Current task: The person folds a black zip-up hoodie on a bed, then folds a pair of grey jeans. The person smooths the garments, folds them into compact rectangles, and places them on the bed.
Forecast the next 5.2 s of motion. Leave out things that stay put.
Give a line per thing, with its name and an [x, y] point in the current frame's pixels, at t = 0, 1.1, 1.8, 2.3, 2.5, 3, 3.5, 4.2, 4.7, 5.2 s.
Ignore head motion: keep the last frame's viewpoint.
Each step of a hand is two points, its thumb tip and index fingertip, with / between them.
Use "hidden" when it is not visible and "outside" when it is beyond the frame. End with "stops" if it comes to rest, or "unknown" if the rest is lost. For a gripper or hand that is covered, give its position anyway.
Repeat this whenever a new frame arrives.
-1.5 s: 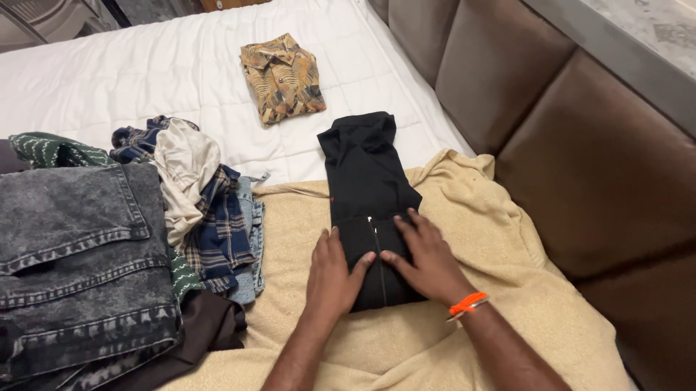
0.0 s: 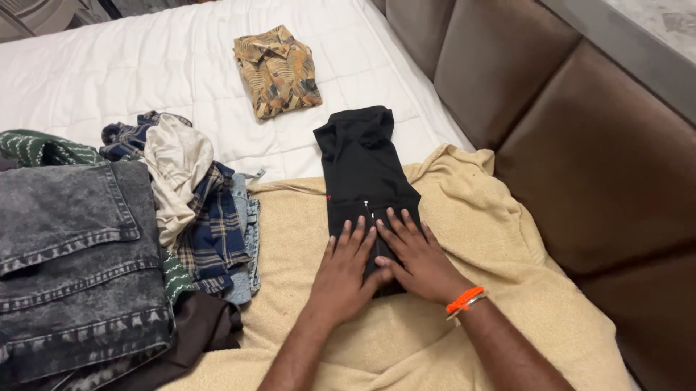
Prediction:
black zip-up hoodie: [367, 195] [381, 208] [385, 220] [372, 194] [378, 187] [363, 192] [363, 185] [365, 191] [367, 175] [395, 200]
left hand: [389, 272]/[371, 227] [337, 240]/[335, 225] [376, 281]/[366, 250] [359, 216]/[329, 190] [357, 206]/[336, 185] [333, 198]/[316, 181] [372, 208]/[361, 178] [330, 240]/[340, 181] [318, 208]/[327, 173] [328, 167]/[325, 159]
right hand: [382, 260]/[382, 220] [429, 247]/[438, 207] [435, 247]/[437, 223] [400, 205]/[405, 182] [400, 183]/[401, 165] [400, 191]/[412, 165] [373, 208]/[371, 176] [425, 234]/[391, 181] [411, 208]/[394, 175] [451, 162]/[450, 158]

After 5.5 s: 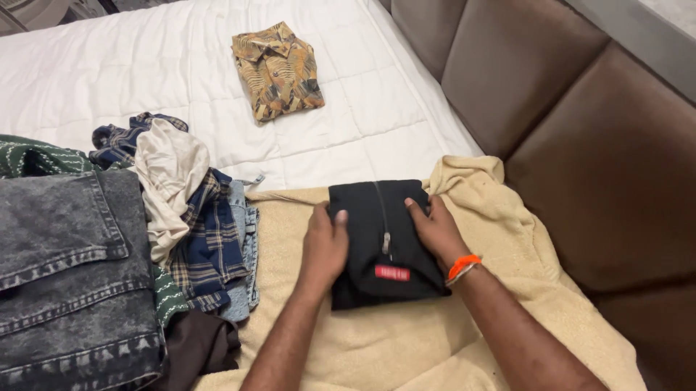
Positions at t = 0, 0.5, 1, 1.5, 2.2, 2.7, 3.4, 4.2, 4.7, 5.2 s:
black zip-up hoodie: [384, 243] [380, 239] [381, 240] [388, 236] [383, 234] [373, 229] [367, 233] [364, 221] [365, 191] [385, 119]
left hand: [341, 212]/[326, 203] [381, 229]/[370, 201] [372, 226]/[332, 204] [367, 226]/[338, 221] [346, 246]/[331, 270] [341, 227]/[309, 223] [291, 214]/[271, 230] [350, 225]/[325, 209] [345, 196]/[329, 177] [343, 192]/[357, 201]
right hand: [408, 199]/[415, 203] [383, 229]/[379, 197] [388, 218]/[404, 188] [402, 205]/[427, 188] [423, 190]/[428, 182] [411, 239]/[419, 232] [423, 223]/[443, 229] [388, 227]/[387, 216] [394, 210]/[398, 183] [407, 135]/[409, 120]

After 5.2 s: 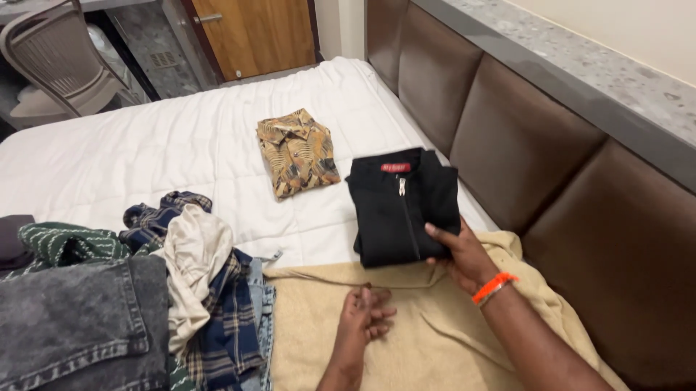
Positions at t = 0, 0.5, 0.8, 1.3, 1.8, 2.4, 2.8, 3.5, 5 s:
black zip-up hoodie: [403, 207] [375, 91] [369, 130] stops
grey acid-wash jeans: [80, 328] [80, 328] [80, 328] [80, 328] [80, 328] [80, 328] [80, 328] [80, 328] [85, 347]
left hand: [364, 285]/[378, 291] [367, 295]/[372, 295] [368, 300]/[373, 301] [367, 289]/[373, 290] [371, 294]/[372, 289] [373, 324]/[367, 309] [381, 344]/[368, 323] [329, 314]/[314, 295] [54, 359]/outside
right hand: [428, 227]/[428, 210] [391, 107]/[396, 97] [398, 156]/[403, 150] [389, 191]/[401, 177] [380, 269]/[386, 245] [388, 381]/[386, 343] [396, 382]/[396, 345] [391, 385]/[395, 344] outside/[163, 373]

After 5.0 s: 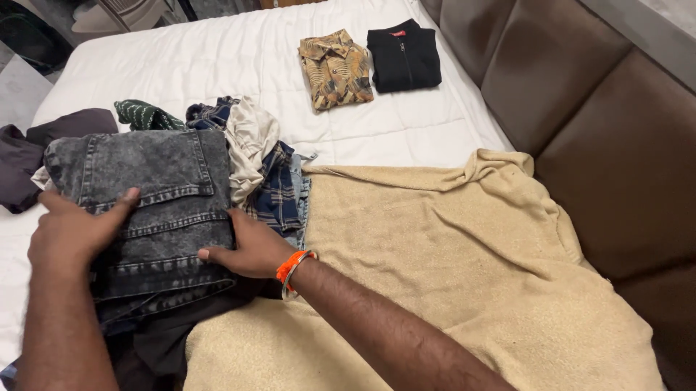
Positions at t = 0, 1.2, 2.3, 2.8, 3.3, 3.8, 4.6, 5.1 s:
grey acid-wash jeans: [147, 217] [204, 147] [408, 215] [408, 219] [408, 218] [412, 210] [405, 187] [407, 196]
left hand: [134, 198]/[39, 199] [170, 118]/[150, 117] [387, 225]/[357, 223] [361, 236]/[356, 228] [372, 236]/[359, 222] [372, 232]/[369, 209] [346, 238]/[342, 241] [363, 220]/[348, 231]
right hand: [200, 256]/[219, 217] [280, 156]/[278, 143] [464, 219]/[482, 188] [496, 250]/[457, 200] [481, 264]/[449, 213] [480, 199]/[477, 182] [425, 115]/[441, 99] [409, 219]/[415, 180]

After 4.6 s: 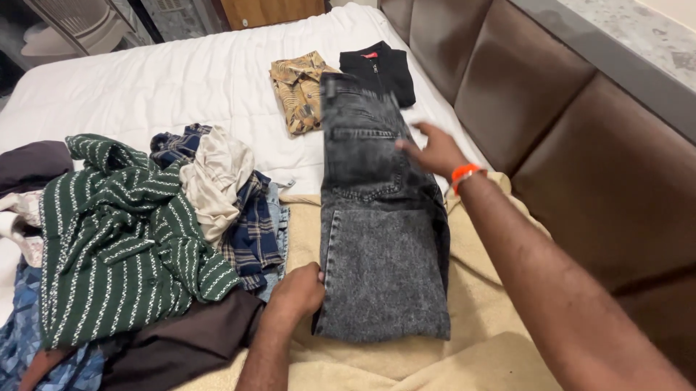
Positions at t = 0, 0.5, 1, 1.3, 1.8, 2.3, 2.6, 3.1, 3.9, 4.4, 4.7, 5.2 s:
grey acid-wash jeans: [381, 212] [385, 222] [385, 225] [388, 231] [390, 249] [387, 243] [385, 243] [384, 241] [381, 244] [389, 242] [391, 242] [421, 232]
left hand: [320, 274]/[316, 276] [336, 256]/[322, 266] [329, 248]/[320, 260] [318, 223]/[320, 234] [339, 225]/[320, 221] [346, 239]/[326, 226] [349, 242]/[330, 228] [350, 235]/[335, 229] [340, 233]/[335, 224] [372, 242]/[371, 226] [348, 227]/[319, 212] [339, 223]/[334, 220]
right hand: [395, 145]/[411, 128] [384, 251]/[389, 210] [394, 245]/[398, 217] [413, 279]/[406, 258] outside/[435, 384] [404, 254]/[419, 212] [414, 220]/[449, 198] [405, 195]/[409, 186] [423, 196]/[422, 179] [359, 201]/[376, 193] [423, 169]/[427, 170] [532, 183]/[539, 180]

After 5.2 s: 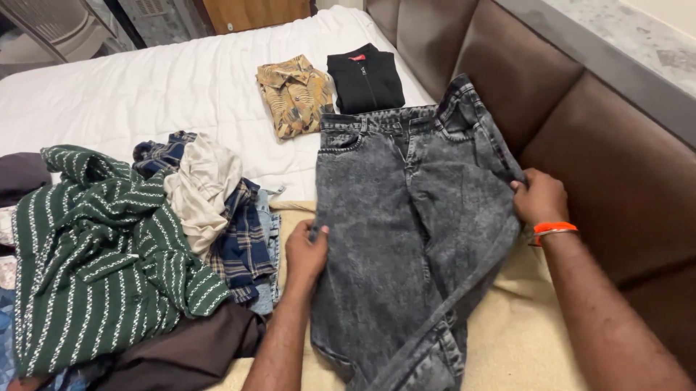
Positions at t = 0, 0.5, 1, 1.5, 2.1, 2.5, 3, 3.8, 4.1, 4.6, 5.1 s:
grey acid-wash jeans: [408, 234] [391, 233] [395, 237] [393, 252] [386, 263] [393, 262] stops
left hand: [325, 227]/[320, 224] [291, 231]/[276, 228] [345, 248]/[340, 220] [317, 282]/[321, 278] [391, 260]/[377, 247] [396, 274]/[380, 266] [400, 259]/[371, 259] [386, 257]/[372, 262] stops
right hand: [514, 181]/[521, 177] [489, 191]/[506, 180] [413, 233]/[411, 210] [429, 263]/[427, 258] [397, 252]/[386, 242] [402, 255]/[394, 242] [399, 259]/[408, 254] [413, 258]/[427, 258] [401, 241]/[403, 238] [391, 254]/[395, 250] [396, 251]/[397, 248]

